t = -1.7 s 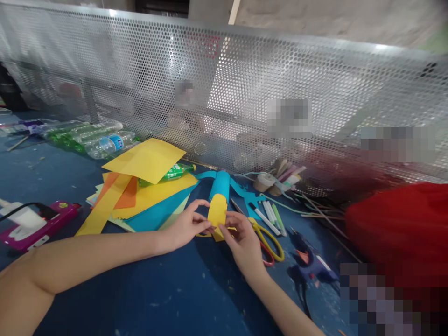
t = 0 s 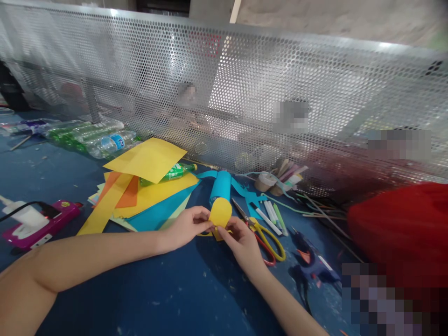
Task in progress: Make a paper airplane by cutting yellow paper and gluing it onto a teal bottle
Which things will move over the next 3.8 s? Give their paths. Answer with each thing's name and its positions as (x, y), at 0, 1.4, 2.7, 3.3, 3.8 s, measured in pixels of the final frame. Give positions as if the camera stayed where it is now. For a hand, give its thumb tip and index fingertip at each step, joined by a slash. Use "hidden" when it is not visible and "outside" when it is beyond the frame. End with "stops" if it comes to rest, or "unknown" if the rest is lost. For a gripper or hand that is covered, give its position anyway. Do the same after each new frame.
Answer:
right hand: (218, 227)/(219, 224) (220, 225)/(221, 223) (220, 226)/(228, 234) (221, 226)/(221, 222) (220, 225)/(219, 220)

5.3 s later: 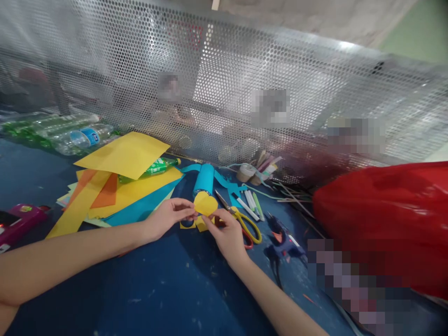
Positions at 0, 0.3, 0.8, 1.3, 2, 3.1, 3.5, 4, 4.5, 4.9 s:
rounded yellow paper cutouts: (205, 203) (205, 205) (205, 212) (205, 214) (204, 212) (172, 176) (177, 188) stops
yellow paper strip: (202, 225) (202, 225) (202, 225) (202, 225) (202, 225) (206, 219) (215, 215) (201, 228) (200, 232) (201, 224)
red and yellow scissors: (238, 218) (238, 218) (238, 218) (238, 218) (238, 218) (238, 218) (238, 218) (238, 218) (228, 227) (237, 221)
left hand: (197, 209)/(196, 209) (197, 212)/(198, 209) (199, 215)/(200, 214) (197, 216)/(199, 214) (196, 212)/(196, 216) (165, 180)/(173, 177) (200, 206)/(202, 214) (204, 223)/(207, 226) (199, 232)/(206, 231) (198, 229)/(202, 223)
right hand: (204, 216)/(207, 221) (205, 217)/(209, 224) (204, 217)/(208, 225) (203, 218)/(205, 224) (203, 217)/(205, 222) (202, 226)/(205, 226) (214, 216)/(212, 221) (189, 243)/(194, 243) (235, 236)/(240, 232) (240, 225)/(245, 226)

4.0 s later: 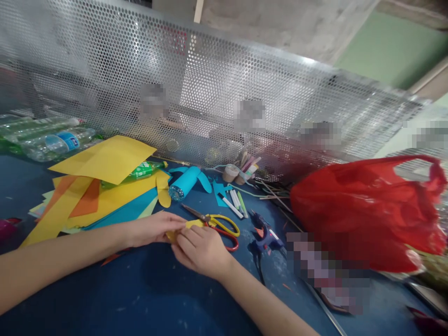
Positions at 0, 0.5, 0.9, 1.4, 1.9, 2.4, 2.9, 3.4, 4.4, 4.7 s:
yellow paper strip: (186, 229) (186, 233) (186, 225) (188, 236) (192, 240) (182, 256) stops
white marker pen: (232, 206) (232, 206) (232, 206) (232, 206) (232, 206) (229, 192) (197, 215) (194, 227) (194, 228) (209, 214)
left hand: (188, 223)/(193, 227) (184, 233)/(191, 232) (183, 230)/(187, 224) (194, 246)/(193, 245) (192, 271)/(202, 243) (190, 245)/(197, 231) (183, 222)/(185, 220) (186, 231)/(186, 237) (186, 233)/(190, 236) (188, 245)/(182, 234)
right hand: (174, 245)/(179, 245) (220, 234)/(225, 231) (225, 223)/(230, 224) (190, 222)/(200, 218) (232, 206)/(231, 205) (230, 194)/(231, 190) (198, 209)/(202, 217) (187, 218)/(193, 227) (187, 221)/(193, 229) (214, 206)/(210, 209)

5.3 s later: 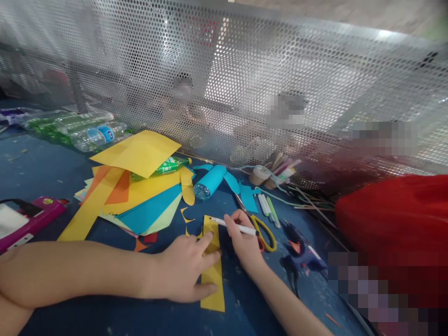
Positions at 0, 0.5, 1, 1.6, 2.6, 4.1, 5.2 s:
yellow paper strip: (212, 263) (213, 263) (213, 264) (212, 257) (216, 272) stops
left hand: (218, 290)/(219, 253) (227, 292)/(216, 242) (225, 290)/(219, 242) (229, 282)/(218, 237) (228, 290)/(215, 253) (216, 284)/(217, 251) (216, 283)/(217, 251)
right hand: (224, 215)/(232, 227) (218, 215)/(228, 227) (217, 215)/(227, 226) (237, 206)/(231, 219) (219, 218)/(226, 223) (220, 218)/(229, 228) (231, 221)/(241, 229)

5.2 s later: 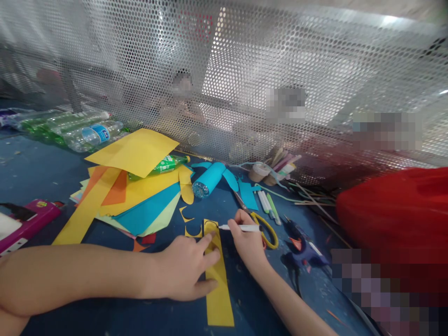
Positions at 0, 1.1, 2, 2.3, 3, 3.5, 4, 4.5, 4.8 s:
white marker pen: (240, 228) (231, 227) (242, 229) (242, 229) (246, 228) (232, 229) (230, 229) (243, 225) (254, 221)
left hand: (216, 283)/(216, 251) (217, 285)/(217, 250) (217, 284)/(216, 251) (216, 284)/(216, 251) (217, 284)/(216, 251) (217, 284)/(216, 251) (217, 284)/(216, 253) (215, 284)/(214, 251) (222, 262)/(217, 229)
right hand: (231, 220)/(241, 228) (216, 218)/(226, 227) (233, 219)/(242, 229) (233, 220)/(242, 229) (236, 216)/(244, 228) (218, 220)/(226, 228) (216, 219)/(225, 228) (234, 210)/(236, 222) (246, 207)/(245, 213)

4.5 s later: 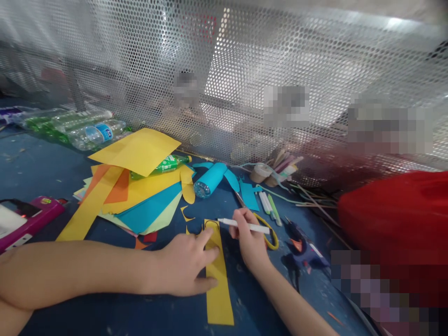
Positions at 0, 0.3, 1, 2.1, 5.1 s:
yellow paper strip: (217, 272) (220, 277) (220, 277) (220, 277) (199, 240)
red and yellow scissors: (259, 224) (259, 224) (259, 224) (259, 224) (228, 233)
white marker pen: (244, 225) (254, 221) (244, 225) (231, 219) (267, 214)
black marker cap: hidden hidden (205, 220) (205, 221) (254, 198)
left hand: (215, 283)/(215, 250) (222, 261)/(218, 229) (207, 226)/(213, 210) (212, 226)/(209, 218) (218, 193)/(215, 204)
right hand: (235, 210)/(236, 222) (247, 207)/(246, 213) (242, 210)/(247, 226) (236, 207)/(232, 218) (220, 230)/(210, 228)

